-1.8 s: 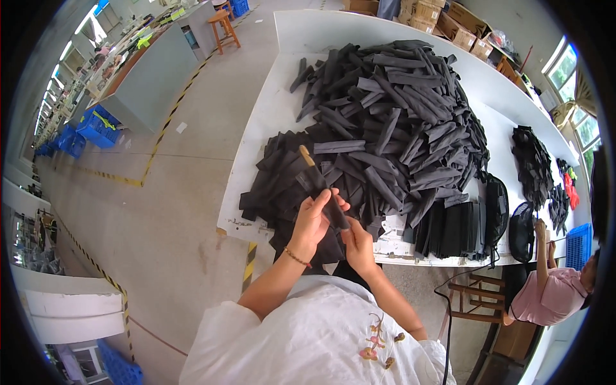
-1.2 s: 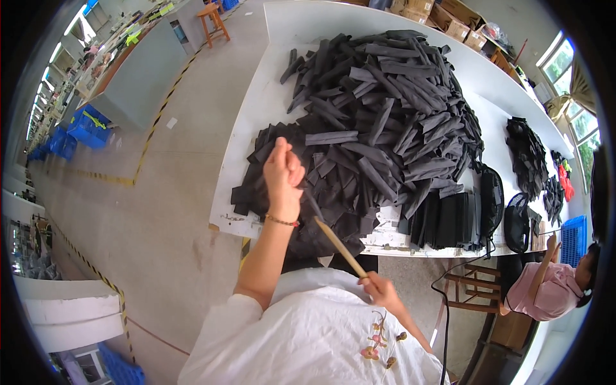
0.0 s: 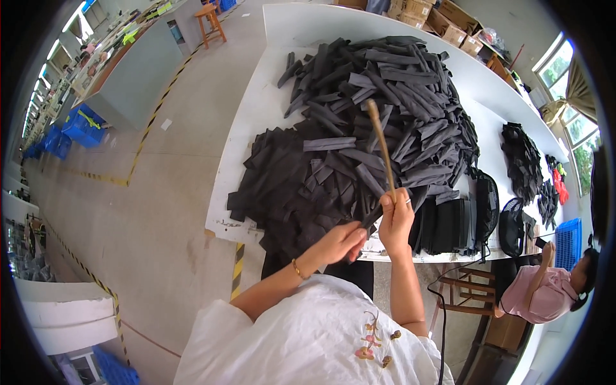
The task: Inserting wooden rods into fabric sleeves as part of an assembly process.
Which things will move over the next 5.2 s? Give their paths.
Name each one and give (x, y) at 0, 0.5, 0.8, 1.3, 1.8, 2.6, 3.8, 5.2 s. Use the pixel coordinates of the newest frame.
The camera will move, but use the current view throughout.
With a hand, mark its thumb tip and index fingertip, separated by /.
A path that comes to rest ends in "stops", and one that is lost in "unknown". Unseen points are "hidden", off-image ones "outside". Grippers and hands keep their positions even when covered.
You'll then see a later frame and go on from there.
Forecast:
wooden rod with hooked tip: (384, 154) (463, 26) (399, 80) (353, 193) (312, 188) (334, 260) (468, 142) (318, 189)
dark gray fabric sleeve: (370, 220) (400, 27) hidden hidden hidden hidden hidden hidden
dark gray fabric sleeve: hidden hidden hidden (291, 175) (307, 183) (306, 211) (408, 168) hidden
left hand: (363, 232)/(362, 243) (303, 205)/(304, 207) (282, 164)/(278, 162) (294, 174)/(294, 168) (308, 187)/(294, 165) (272, 152)/(280, 164) (344, 228)/(340, 240) (319, 187)/(319, 181)
right hand: (386, 195)/(387, 198) (449, 40)/(439, 44) (401, 112)/(394, 113) (389, 212)/(387, 204) (335, 219)/(332, 212) (357, 292)/(358, 291) (447, 152)/(438, 162) (356, 208)/(353, 201)

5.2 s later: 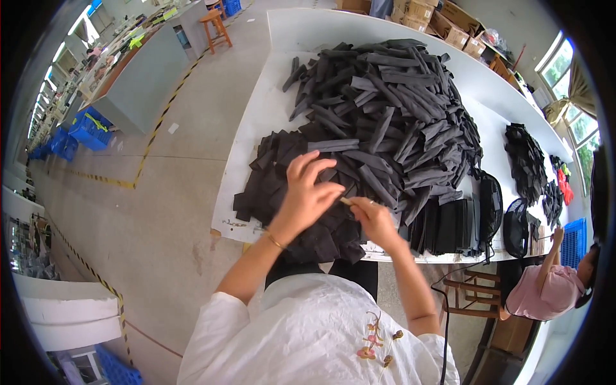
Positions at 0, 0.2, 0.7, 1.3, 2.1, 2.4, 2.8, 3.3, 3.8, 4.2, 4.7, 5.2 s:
wooden rod with hooked tip: (322, 189) (301, 192) (318, 223) (360, 195) (502, 132) (419, 148) (358, 187) (320, 187) (319, 222) (350, 241) (360, 177) (507, 141)
dark gray fabric sleeve: (325, 183) (295, 190) (302, 198) (329, 213) (459, 158) hidden hidden hidden hidden hidden hidden hidden
dark gray fabric sleeve: hidden hidden hidden hidden hidden hidden (305, 168) (321, 192) (300, 192) (304, 190) (359, 223) (442, 154)
left hand: (323, 186)/(323, 180) (297, 182)/(293, 171) (302, 174)/(309, 175) (304, 170)/(310, 170) (325, 195)/(326, 197) (289, 152)/(286, 152) (302, 164)/(300, 160) (322, 190)/(308, 175) (297, 173)/(306, 180) (265, 143)/(275, 149) (362, 230)/(360, 236) (347, 236)/(343, 248)
right hand: (359, 208)/(357, 201) (333, 221)/(330, 216) (333, 248)/(332, 243) (348, 228)/(351, 225) (481, 152)/(478, 157) (428, 186)/(429, 179) (393, 210)/(390, 201) (347, 216)/(342, 207) (336, 251)/(337, 249) (355, 271)/(362, 260) (372, 210)/(373, 215) (476, 155)/(466, 158)

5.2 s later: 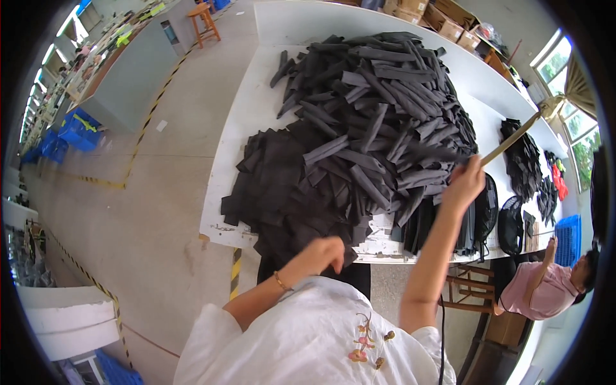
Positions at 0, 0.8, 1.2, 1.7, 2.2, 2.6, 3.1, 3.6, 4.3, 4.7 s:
wooden rod with hooked tip: (506, 143) (352, 183) (316, 178) (312, 214) (337, 232) (349, 177) (499, 142) (414, 160) (349, 195) (320, 193)
dark gray fabric sleeve: hidden (294, 160) (312, 178) (299, 193) (300, 194) (341, 215) (425, 165) hidden hidden hidden
dark gray fabric sleeve: hidden hidden hidden hidden hidden hidden hidden hidden (298, 159) (317, 191)
gray creased fabric sleeve: (325, 149) (325, 149) (325, 149) (325, 149) (325, 149) (325, 149) (325, 149) (325, 149) (270, 127) (280, 116)
left hand: (338, 241)/(334, 253) (291, 158)/(291, 155) (327, 188)/(310, 173) (300, 175)/(308, 178) (289, 163)/(296, 166) (340, 204)/(342, 206) (353, 229)/(351, 242) (308, 155)/(313, 151) (291, 167)/(288, 161) (339, 219)/(350, 206)
right hand: (473, 156)/(463, 159) (390, 208)/(387, 198) (343, 213)/(340, 204) (326, 240)/(326, 240) (353, 261)/(359, 256) (350, 211)/(350, 212) (454, 155)/(444, 158) (406, 192)/(408, 185) (383, 223)/(382, 211) (344, 228)/(341, 217)

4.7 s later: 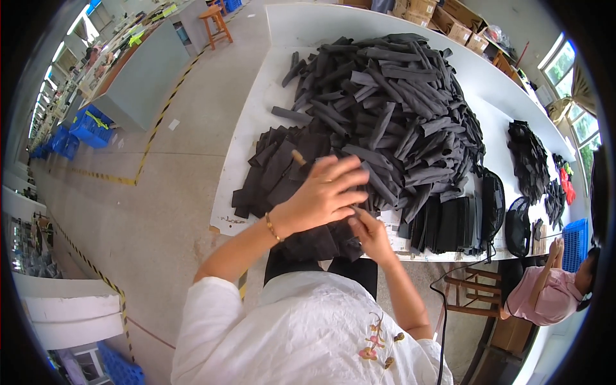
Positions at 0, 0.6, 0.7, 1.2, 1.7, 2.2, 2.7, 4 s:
wooden rod with hooked tip: (328, 188) (326, 227) (330, 235) (368, 194) (357, 255) (348, 257) (400, 183) (395, 163)
dark gray fabric sleeve: (325, 185) (306, 194) (303, 196) (319, 226) (334, 256) (347, 282) (356, 219) (359, 206)
left hand: (346, 211)/(356, 198) (308, 174)/(315, 174) (298, 166)/(306, 165) (286, 167)/(293, 165) (310, 190)/(317, 192) (310, 197)/(317, 194) (358, 218)/(357, 226) (345, 171)/(351, 180)
right hand: (352, 222)/(349, 211) (340, 254)/(338, 255) (349, 266)/(348, 265) (372, 227)/(373, 227) (363, 271)/(364, 266) (370, 276)/(369, 277) (367, 224)/(370, 221) (370, 206)/(369, 207)

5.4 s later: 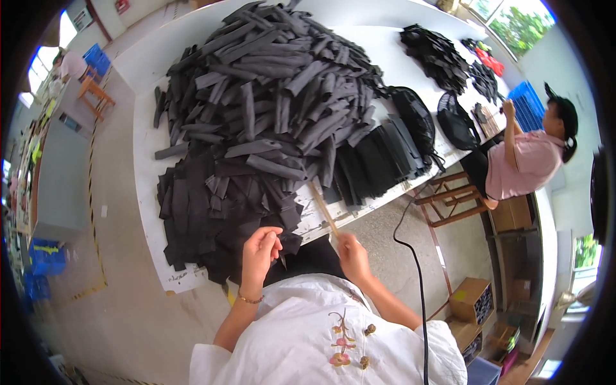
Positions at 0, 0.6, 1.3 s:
left hand: (274, 234)/(281, 232) (319, 227)/(323, 226) (350, 227)/(354, 226)
right hand: (340, 245)/(341, 238) (351, 263)/(354, 256) (348, 203)/(347, 201)

